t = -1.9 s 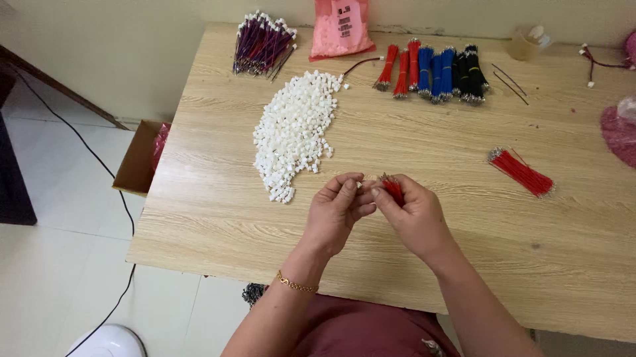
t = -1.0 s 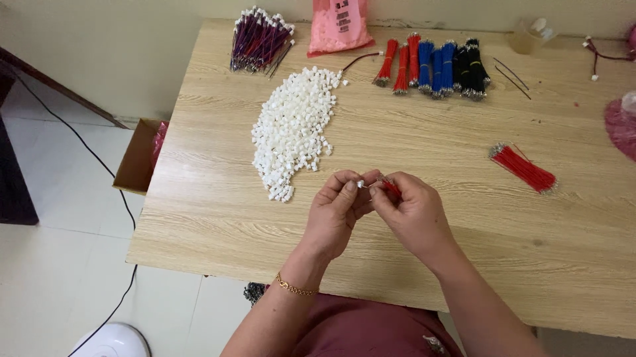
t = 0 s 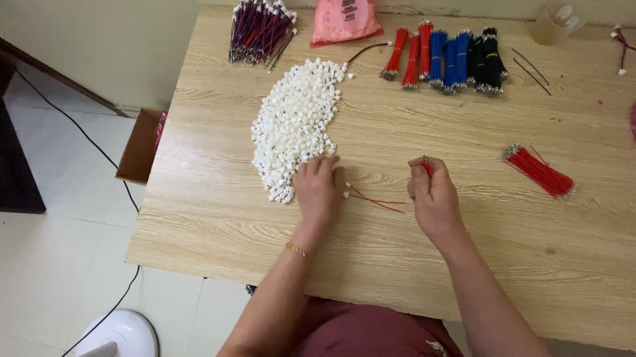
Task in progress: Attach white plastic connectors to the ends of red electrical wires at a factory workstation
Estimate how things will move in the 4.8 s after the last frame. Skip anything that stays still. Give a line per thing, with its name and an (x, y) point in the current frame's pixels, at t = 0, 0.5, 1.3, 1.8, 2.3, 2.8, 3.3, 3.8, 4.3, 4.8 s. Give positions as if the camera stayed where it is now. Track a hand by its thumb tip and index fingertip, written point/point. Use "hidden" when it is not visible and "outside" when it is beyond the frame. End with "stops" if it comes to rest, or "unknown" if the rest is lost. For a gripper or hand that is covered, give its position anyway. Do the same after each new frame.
bunch of red wires: (427, 169) (399, 182) (399, 194) (398, 193) (392, 196) (392, 202) (385, 200) (423, 171) (404, 175) (395, 189)
white plastic connector: hidden hidden hidden (359, 187) (362, 191) (365, 192) (369, 195) (353, 183) stops
left hand: (339, 169)/(337, 159) (343, 165)/(339, 160) (366, 190)/(371, 186) (353, 185)/(361, 178) (353, 187)/(361, 183) (357, 188)/(366, 183) (364, 191)/(373, 185) (348, 173)/(348, 163) (347, 153)/(346, 147) (362, 193)/(364, 177)
right hand: (418, 166)/(412, 169) (383, 181)/(384, 189) (384, 191)/(385, 200) (382, 193)/(381, 199) (376, 198)/(380, 197) (377, 200)/(384, 199) (372, 203)/(379, 200) (414, 169)/(406, 174) (393, 178)/(392, 187) (376, 196)/(377, 192)

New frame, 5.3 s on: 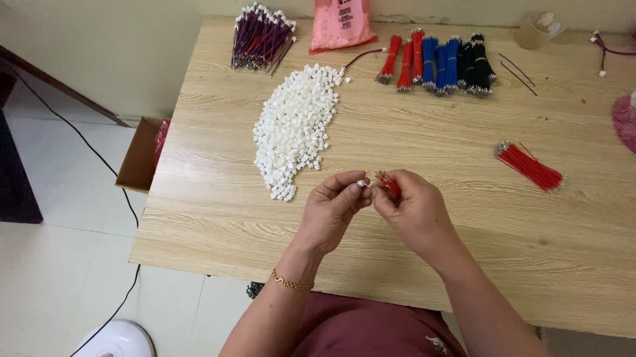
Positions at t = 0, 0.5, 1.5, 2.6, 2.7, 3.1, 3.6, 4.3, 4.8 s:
white plastic connector: (361, 183) (361, 184) (366, 190) (342, 164) stops
left hand: (358, 186)/(362, 174) (358, 187)/(363, 176) (366, 189)/(371, 181) (317, 170)/(315, 168) (321, 173)/(317, 168) (363, 190)/(362, 180) (359, 186)/(361, 179) stops

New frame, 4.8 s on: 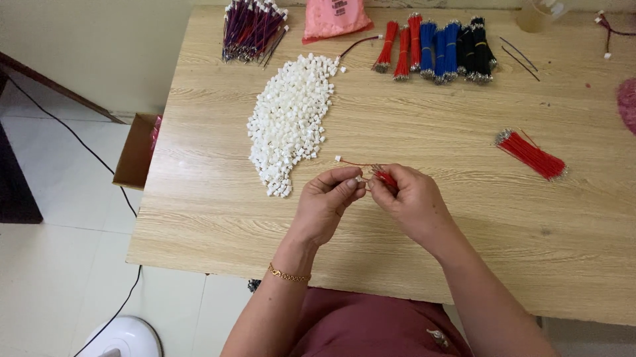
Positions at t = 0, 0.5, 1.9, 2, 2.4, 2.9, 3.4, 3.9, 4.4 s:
bunch of red wires: (385, 178) (380, 182) (398, 156) (393, 158) (390, 166) (392, 171) (388, 172) (384, 171) (380, 174)
white plastic connector: (358, 178) (362, 181) (342, 159) stops
white plastic connector: hidden hidden hidden hidden hidden (365, 175) (353, 169) (357, 170) (365, 173)
left hand: (354, 181)/(357, 171) (356, 182)/(359, 174) (324, 141)/(320, 140) (325, 140)/(320, 140) (366, 170)/(369, 165) (361, 175)/(366, 168) (347, 169)/(356, 160) (348, 167)/(356, 162) (360, 173)/(362, 168)
right hand: (370, 181)/(374, 183) (368, 188)/(374, 184) (390, 158)/(386, 169) (384, 161)/(381, 167) (373, 169)/(374, 170) (371, 176)/(373, 169) (374, 176)/(376, 180) stops

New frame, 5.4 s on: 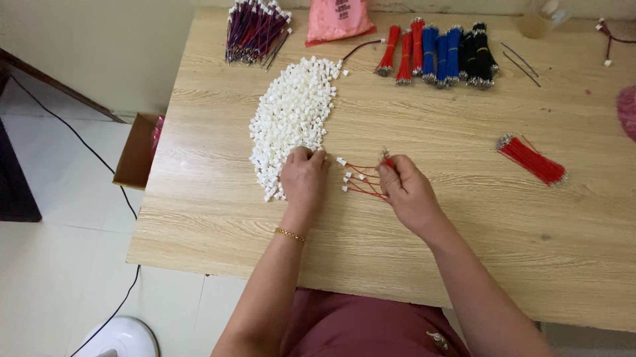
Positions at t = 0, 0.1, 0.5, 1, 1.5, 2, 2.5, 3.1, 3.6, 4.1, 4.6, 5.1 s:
bunch of red wires: (388, 163) (385, 169) (385, 175) (388, 179) (386, 180) (382, 180) (378, 181) (382, 177) (383, 167) (383, 179) stops
white plastic connector: hidden hidden hidden hidden (360, 183) (361, 182) (364, 183) (356, 178) (349, 173) hidden hidden hidden
left hand: (327, 160)/(324, 154) (327, 158)/(323, 155) (350, 177)/(351, 169) (361, 181)/(362, 176) (357, 185)/(364, 173) (357, 183)/(364, 173) (360, 181)/(365, 175) (359, 184)/(363, 179) (322, 161)/(322, 158) (358, 184)/(358, 174) stops
right hand: (382, 166)/(379, 176) (377, 173)/(377, 179) (372, 179)/(373, 184) (372, 187)/(373, 184) (373, 187)/(375, 184) (372, 184)/(377, 183) (372, 185)/(379, 182) (377, 182)/(378, 181) (382, 168)/(378, 171) (374, 183)/(372, 184) (373, 185)/(374, 183) (370, 187)/(374, 186)

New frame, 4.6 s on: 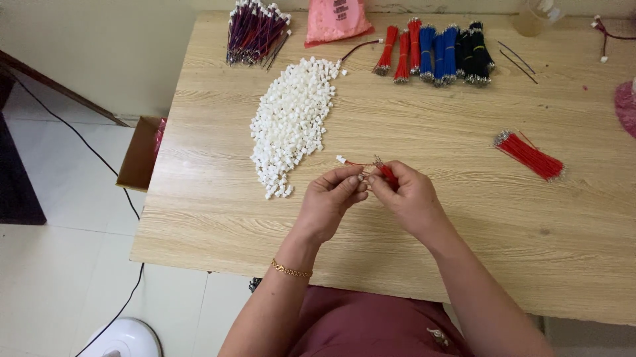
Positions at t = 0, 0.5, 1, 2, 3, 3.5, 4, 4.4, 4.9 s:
bunch of red wires: (387, 174) (383, 175) (378, 177) (389, 157) (388, 171) (384, 175) (374, 180) (373, 179) (375, 172)
left hand: (357, 179)/(361, 170) (354, 178)/(360, 170) (359, 180)/(364, 173) (320, 158)/(320, 157) (357, 181)/(360, 170) (354, 179)/(361, 168) (357, 177)/(364, 170) (359, 174)/(365, 169) (356, 163)/(353, 161)
right hand: (371, 179)/(372, 178) (369, 182)/(373, 181) (368, 184)/(374, 179) (389, 162)/(384, 163) (373, 176)/(372, 176) (373, 178)/(375, 179) (370, 185)/(377, 183) (369, 183)/(376, 180) (370, 174)/(373, 174)

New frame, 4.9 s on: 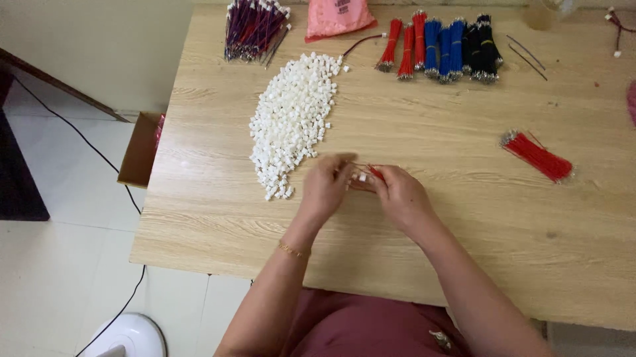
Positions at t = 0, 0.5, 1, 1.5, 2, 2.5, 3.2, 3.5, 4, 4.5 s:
bunch of red wires: (376, 174) (397, 154) (394, 168) (394, 173) (388, 177) (383, 176) (383, 171) (391, 163) (383, 166) (382, 171)
left hand: (356, 165)/(353, 162) (325, 127)/(326, 127) (369, 175)/(370, 164) (362, 177)/(366, 168) (358, 175)/(362, 166) (365, 178)/(369, 168) (315, 158)/(316, 150) (313, 157)/(313, 156) (360, 173)/(364, 164) (361, 173)/(365, 170)
right hand: (371, 176)/(374, 176) (389, 156)/(388, 168) (379, 171)/(378, 173) (379, 180)/(378, 176) (372, 180)/(375, 181) (372, 179)/(378, 182) (375, 177)/(377, 178) (383, 169)/(386, 180) (380, 170)/(375, 177) (373, 175)/(372, 181)

